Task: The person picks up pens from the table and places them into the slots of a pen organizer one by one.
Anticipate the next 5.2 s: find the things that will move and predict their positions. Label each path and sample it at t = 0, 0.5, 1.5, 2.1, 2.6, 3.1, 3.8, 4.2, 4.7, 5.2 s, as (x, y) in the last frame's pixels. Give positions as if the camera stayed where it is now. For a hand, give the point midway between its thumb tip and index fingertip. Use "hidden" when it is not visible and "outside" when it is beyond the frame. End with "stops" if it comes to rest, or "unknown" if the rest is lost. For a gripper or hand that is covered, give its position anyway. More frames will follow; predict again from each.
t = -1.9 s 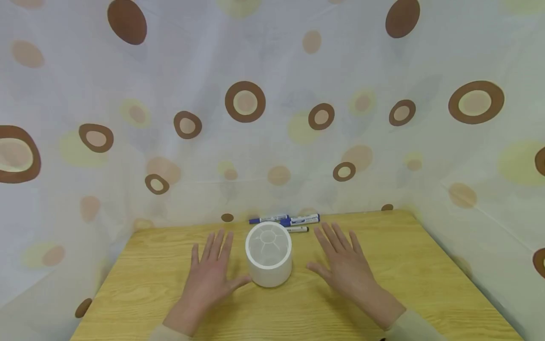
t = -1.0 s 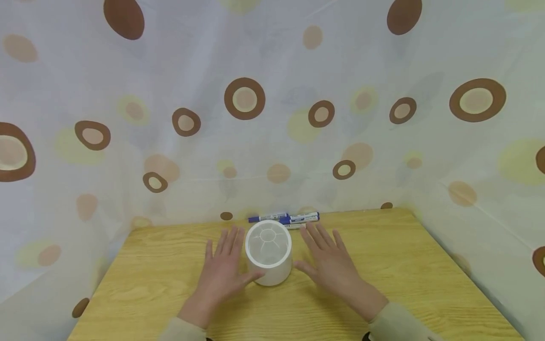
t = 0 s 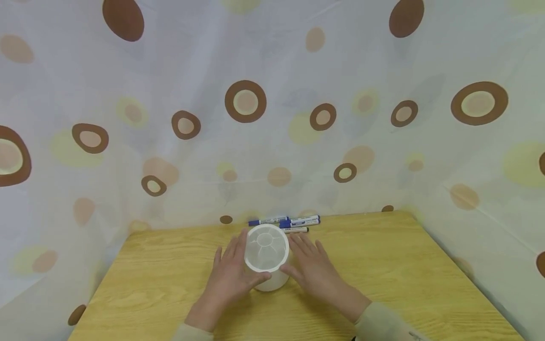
white round pen organizer: (268, 256) (260, 257) (250, 257) stops
left hand: (265, 248) (259, 248) (251, 247) stops
right hand: (290, 248) (281, 248) (276, 247) (298, 234) (311, 229) (311, 226) (309, 228) (309, 232) (312, 227) (311, 214)

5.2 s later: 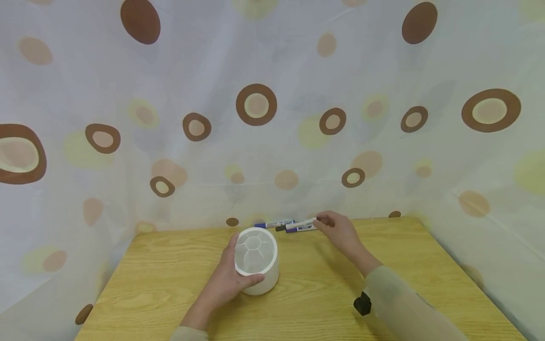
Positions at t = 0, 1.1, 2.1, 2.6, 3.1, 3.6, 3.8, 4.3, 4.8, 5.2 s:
black-capped white marker: (298, 224) (275, 218) (265, 222) (258, 231) stops
right hand: (319, 218) (299, 209) (280, 209) (277, 210) (287, 210) (297, 212) (298, 213) (299, 218) stops

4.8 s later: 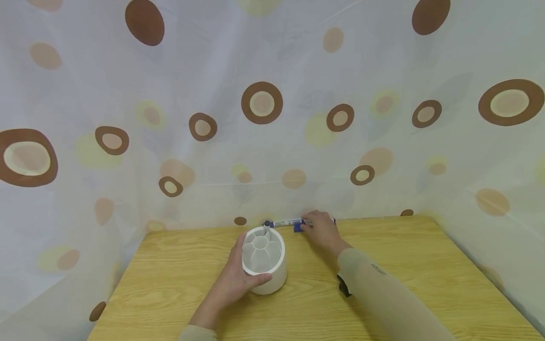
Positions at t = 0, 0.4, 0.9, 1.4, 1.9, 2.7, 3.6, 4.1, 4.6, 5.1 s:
blue-capped white marker: (285, 223) (285, 223) (284, 223) (287, 228) (290, 234) (292, 230) (303, 220) (305, 222) (300, 224) (293, 229)
right hand: (307, 220) (305, 218) (304, 219) (305, 228) (310, 235) (311, 228) (326, 213) (330, 213) (325, 214) (313, 216)

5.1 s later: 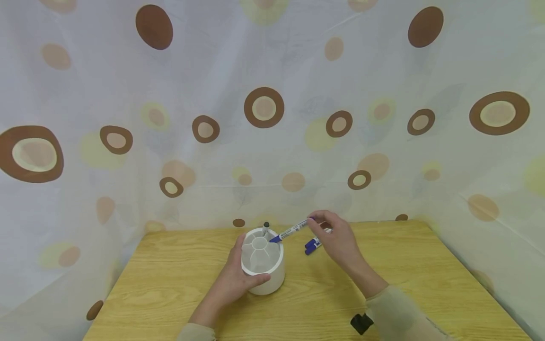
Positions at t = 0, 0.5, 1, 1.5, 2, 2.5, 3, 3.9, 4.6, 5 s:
blue-capped white marker: (292, 230) (287, 233) (273, 236) stops
right hand: (312, 218) (302, 219) (303, 218) (318, 217) (332, 222) (337, 228) (337, 230) (335, 232) (334, 237) (339, 243)

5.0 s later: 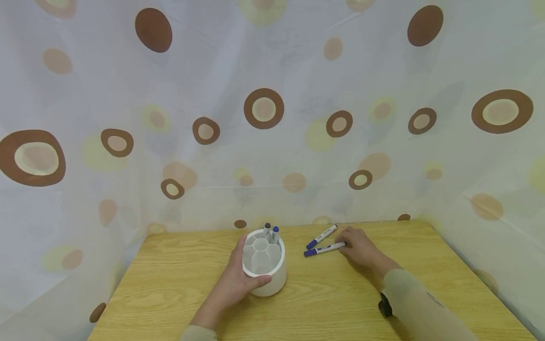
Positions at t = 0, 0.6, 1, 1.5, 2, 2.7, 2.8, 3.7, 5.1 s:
blue-capped white marker: (326, 249) (327, 250) (327, 249) (322, 238) (314, 236) (295, 243) (294, 244) (284, 248) (278, 234)
right hand: (341, 243) (346, 246) (344, 238) (343, 227) (337, 224) (315, 229) (313, 229) (300, 229) (326, 228)

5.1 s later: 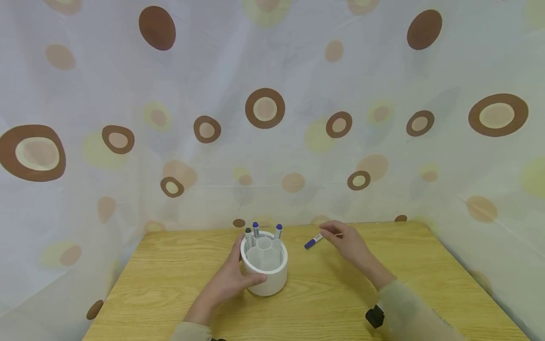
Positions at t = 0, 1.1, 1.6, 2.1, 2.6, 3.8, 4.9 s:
blue-capped white marker: (318, 237) (318, 237) (318, 237) (318, 237) (323, 234) (332, 227) (323, 227)
right hand: (324, 227) (332, 224) (333, 225) (333, 226) (335, 232) (346, 225) (338, 220)

